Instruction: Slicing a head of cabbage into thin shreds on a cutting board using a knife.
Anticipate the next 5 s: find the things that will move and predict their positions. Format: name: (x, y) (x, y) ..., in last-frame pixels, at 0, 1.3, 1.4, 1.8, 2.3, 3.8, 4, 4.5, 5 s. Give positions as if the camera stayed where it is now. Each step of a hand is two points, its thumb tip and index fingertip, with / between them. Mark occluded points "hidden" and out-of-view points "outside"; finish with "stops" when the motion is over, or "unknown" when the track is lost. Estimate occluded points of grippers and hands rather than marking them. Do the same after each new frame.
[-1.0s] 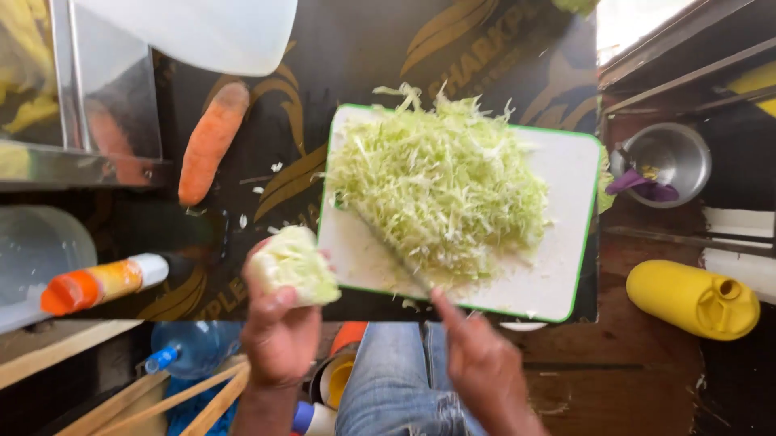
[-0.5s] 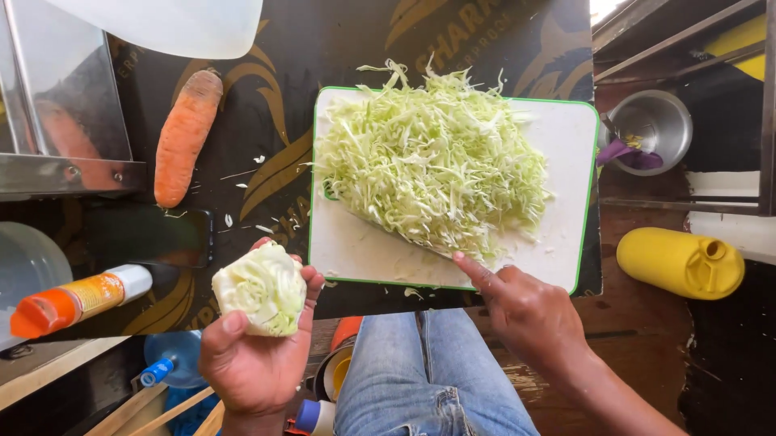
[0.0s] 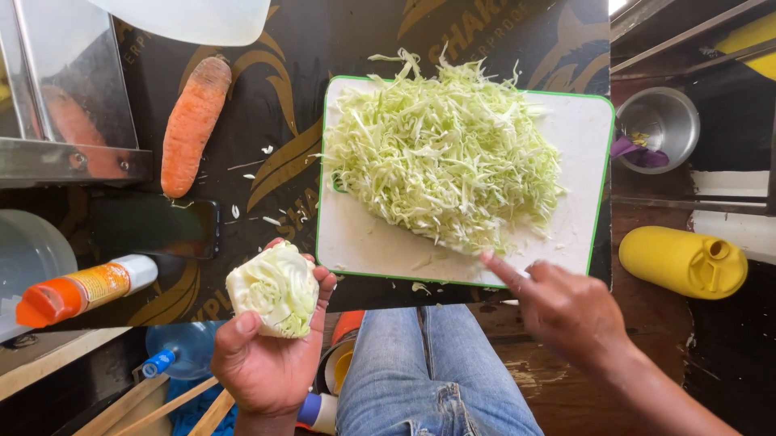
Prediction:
kitchen knife: (451, 245) (412, 279) (438, 263) (401, 261) (434, 230) (414, 222) (442, 228) (429, 244) (417, 239)
cabbage chunk: (274, 289) (218, 319) (225, 316) (256, 304) (355, 241) (390, 262) (389, 250) (375, 266) (365, 258)
left hand: (250, 317)/(278, 244) (187, 360)/(218, 271) (197, 351)/(226, 268) (236, 341)/(256, 253) (368, 267)/(327, 216) (376, 242)/(369, 270) (364, 242)/(366, 241) (348, 284)/(345, 223) (333, 207)/(359, 229)
right hand: (534, 280)/(486, 254) (481, 320)/(453, 300) (523, 323)/(477, 292) (464, 305)/(431, 272) (503, 281)/(472, 241) (436, 292)/(445, 248) (453, 290)/(452, 263) (427, 277)/(415, 296) (405, 295)/(408, 303)

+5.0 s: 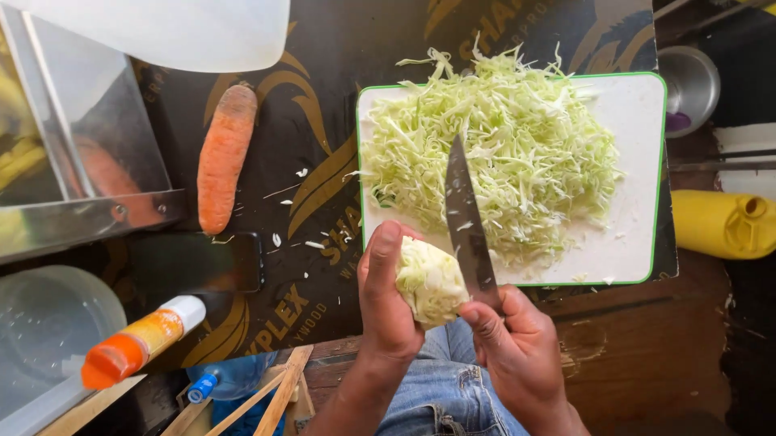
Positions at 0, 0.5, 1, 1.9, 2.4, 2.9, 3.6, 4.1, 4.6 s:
kitchen knife: (472, 248) (459, 236) (449, 228) (415, 248) (453, 197) (429, 222) (412, 234) (403, 209) (395, 230)
cabbage chunk: (429, 280) (420, 253) (426, 242) (443, 241) (422, 227) (442, 236) (443, 238) (432, 219) (429, 230)
left hand: (391, 232)/(416, 249) (383, 204)/(398, 212) (392, 191)/(402, 203) (395, 198)/(409, 204) (379, 175)/(391, 189) (392, 184)/(405, 192) (386, 203)/(400, 188) (366, 183)/(382, 168) (377, 203)/(396, 193)
right hand: (468, 309)/(471, 317) (441, 297)/(444, 311) (446, 285)/(448, 311) (444, 294)/(462, 331) (446, 267)/(446, 273) (443, 288)/(431, 302) (445, 288)/(462, 325) (433, 273)/(460, 307) (434, 284)/(455, 319)

